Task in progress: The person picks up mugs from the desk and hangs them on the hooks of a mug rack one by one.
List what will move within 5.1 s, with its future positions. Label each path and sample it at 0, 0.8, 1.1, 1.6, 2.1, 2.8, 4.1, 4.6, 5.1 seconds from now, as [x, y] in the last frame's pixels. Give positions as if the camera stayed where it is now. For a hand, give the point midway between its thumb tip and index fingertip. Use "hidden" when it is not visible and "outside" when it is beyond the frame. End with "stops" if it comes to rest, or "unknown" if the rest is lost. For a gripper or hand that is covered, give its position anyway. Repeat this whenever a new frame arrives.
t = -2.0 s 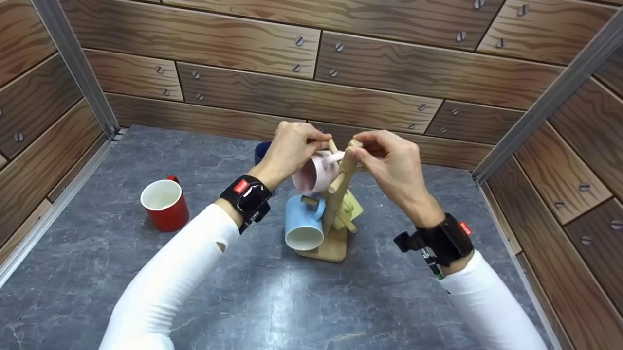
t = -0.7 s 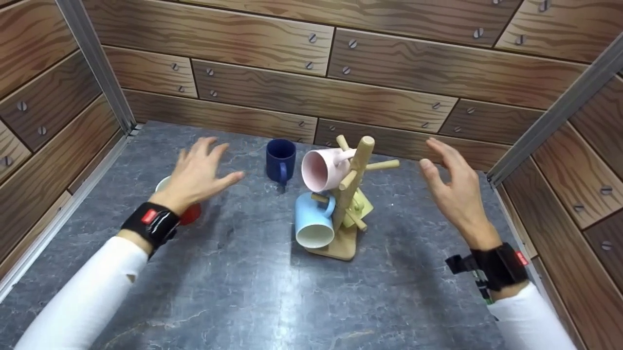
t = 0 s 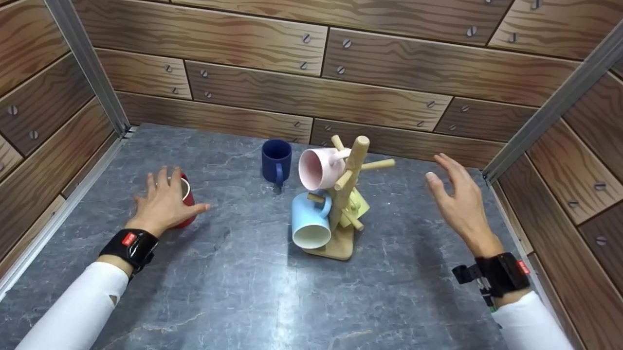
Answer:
red mug with white inside: [180, 203] [181, 203] [185, 197] [223, 195] [254, 196] [289, 208] [316, 212] [325, 204] [331, 204]
left hand: [208, 190] [201, 194] [202, 187] [238, 186] [265, 186] [297, 199] [327, 209] [331, 201] [334, 199]
right hand: [438, 170] [434, 177] [431, 181] [426, 180] [419, 182] [394, 199] [357, 205] [364, 199] [368, 198]

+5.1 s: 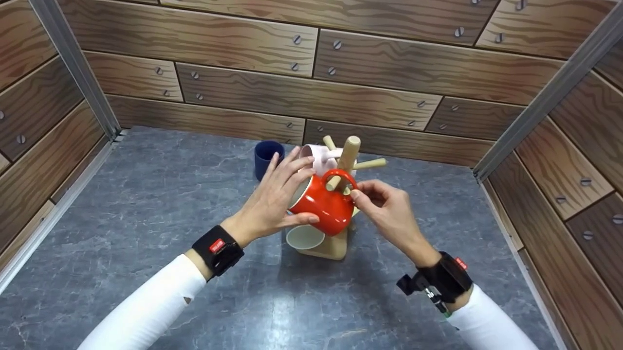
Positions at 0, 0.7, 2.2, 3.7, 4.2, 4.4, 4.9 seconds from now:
red mug with white inside: [323, 204] [327, 206] [307, 184] stops
left hand: [327, 199] [323, 198] [346, 184] [330, 187] [328, 185] [326, 184] [320, 174]
right hand: [360, 197] [367, 192] [369, 155] [379, 172] [378, 174] [379, 177] [374, 184]

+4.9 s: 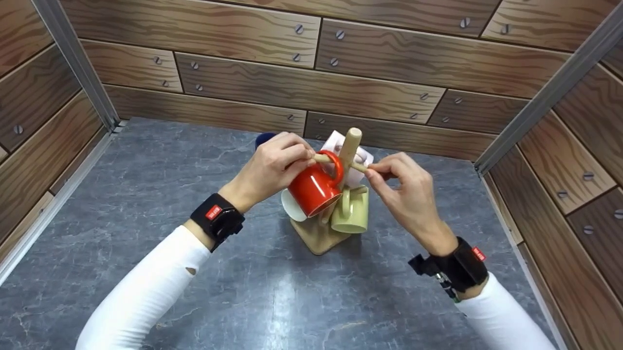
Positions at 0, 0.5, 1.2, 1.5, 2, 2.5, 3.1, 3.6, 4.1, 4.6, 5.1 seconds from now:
dark blue mug: [264, 141] [264, 141] [264, 141] [264, 141] [264, 141] [264, 141] [278, 152] [270, 162] [258, 181] [254, 218] [282, 250]
left hand: [322, 167] [320, 159] [295, 137] [284, 142] [288, 147] [289, 149] [286, 152] [272, 156] [264, 165] [264, 192] [289, 218]
right hand: [377, 177] [373, 180] [383, 174] [403, 173] [410, 185] [408, 191] [410, 191] [407, 192] [403, 194] [392, 202] [359, 229]

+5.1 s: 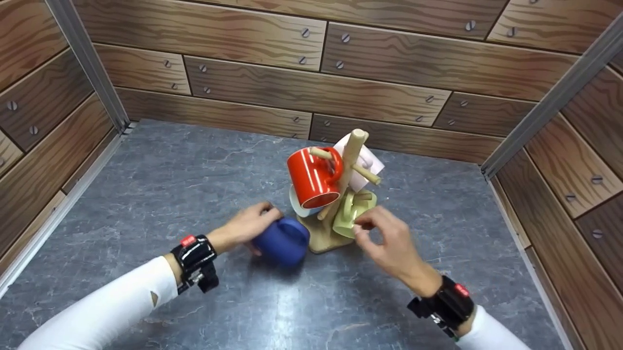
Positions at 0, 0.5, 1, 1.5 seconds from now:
dark blue mug: [282, 240] [299, 249] [305, 243] [307, 236]
left hand: [293, 219] [309, 224] stops
right hand: [362, 230] [331, 238] [337, 231] [341, 223]

